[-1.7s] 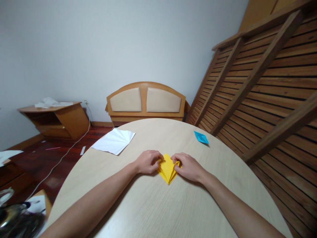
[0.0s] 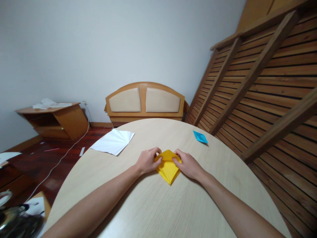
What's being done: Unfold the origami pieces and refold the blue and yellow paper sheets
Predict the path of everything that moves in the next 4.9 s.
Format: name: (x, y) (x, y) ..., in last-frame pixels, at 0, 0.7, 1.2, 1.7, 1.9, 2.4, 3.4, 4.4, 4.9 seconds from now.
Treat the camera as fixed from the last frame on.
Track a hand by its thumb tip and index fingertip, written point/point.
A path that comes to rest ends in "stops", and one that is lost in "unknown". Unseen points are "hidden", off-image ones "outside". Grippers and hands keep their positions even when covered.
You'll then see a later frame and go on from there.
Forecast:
left hand: (161, 158)/(161, 156) (159, 156)/(159, 155) (159, 156)/(160, 155) (162, 154)/(162, 155) (161, 152)/(163, 155) (162, 155)/(163, 153) (162, 154)/(164, 155) (157, 153)/(157, 146) (155, 153)/(157, 147)
right hand: (174, 158)/(173, 159) (173, 156)/(173, 158) (171, 157)/(172, 161) (170, 157)/(172, 161) (171, 157)/(172, 161) (171, 157)/(172, 159) (174, 159)/(172, 156) (165, 171)/(166, 162) (167, 169)/(166, 167)

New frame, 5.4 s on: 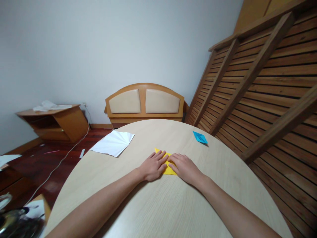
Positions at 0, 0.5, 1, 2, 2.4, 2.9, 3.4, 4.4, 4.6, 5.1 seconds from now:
left hand: (167, 165)/(170, 157) (158, 156)/(158, 148) (165, 163)/(167, 154) (164, 160)/(161, 145) (163, 159)/(160, 146) (158, 154)/(155, 144) (155, 151)/(152, 143) (160, 158)/(161, 149) (159, 159)/(160, 149) (161, 162)/(165, 155)

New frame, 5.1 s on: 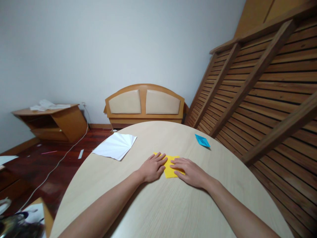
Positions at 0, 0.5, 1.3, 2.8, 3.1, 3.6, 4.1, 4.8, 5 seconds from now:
yellow origami paper: (169, 166) (169, 166) (171, 167) (170, 165) (170, 165) (172, 162) (173, 159) (175, 163) (175, 166)
right hand: (174, 171)/(169, 166) (167, 177)/(168, 159) (173, 182)/(171, 161) (177, 176)/(175, 175) (176, 173)/(175, 176) (180, 163)/(178, 165) (181, 158)/(179, 156) (182, 160)/(179, 157) (183, 161)/(182, 156)

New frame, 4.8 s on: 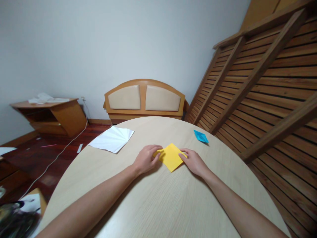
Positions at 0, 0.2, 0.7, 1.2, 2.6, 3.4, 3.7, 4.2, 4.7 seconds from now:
left hand: (160, 155)/(163, 150) (163, 163)/(168, 159) (162, 165)/(168, 161) (165, 167)/(165, 167) (166, 164)/(168, 164) (165, 163)/(167, 162) (165, 164)/(168, 162) (165, 162)/(164, 161) (163, 161)/(163, 156)
right hand: (179, 154)/(176, 151) (180, 155)/(179, 150) (171, 172)/(167, 161) (172, 166)/(168, 166) (175, 159)/(174, 159) (173, 175)/(169, 158) (177, 175)/(173, 158) (183, 168)/(180, 163) (177, 175)/(171, 175)

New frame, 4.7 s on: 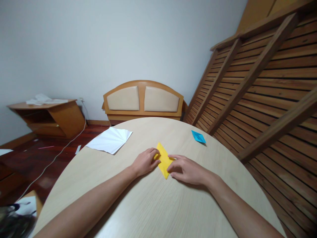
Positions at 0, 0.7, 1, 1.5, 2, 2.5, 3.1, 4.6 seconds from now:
left hand: (160, 161)/(160, 156) (160, 163)/(161, 160) (162, 165)/(164, 158) (164, 166)/(164, 156) (166, 168)/(166, 159) (165, 172)/(170, 160) (166, 172)/(169, 158) (160, 182)/(162, 185)
right hand: (173, 175)/(167, 175) (166, 171)/(159, 167) (166, 169)/(160, 164) (168, 161)/(165, 154) (168, 156)/(166, 155) (169, 156)/(166, 155) (168, 159)/(165, 158) (169, 163)/(164, 162)

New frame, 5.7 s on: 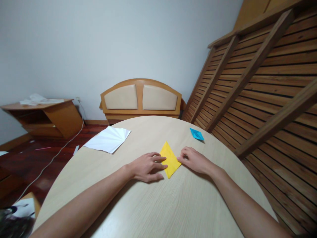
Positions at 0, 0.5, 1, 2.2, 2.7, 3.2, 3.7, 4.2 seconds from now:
left hand: (163, 179)/(169, 168) (164, 181)/(169, 168) (163, 180)/(168, 169) (167, 174)/(169, 157) (165, 166)/(164, 166) (162, 162)/(163, 161) (162, 162)/(164, 159) (161, 161)/(164, 157)
right hand: (178, 158)/(182, 161) (177, 158)/(178, 159) (180, 158)/(173, 159) (178, 170)/(169, 167) (172, 180)/(169, 168) (173, 171)/(175, 170) (171, 168)/(172, 168) (172, 169)/(166, 166)

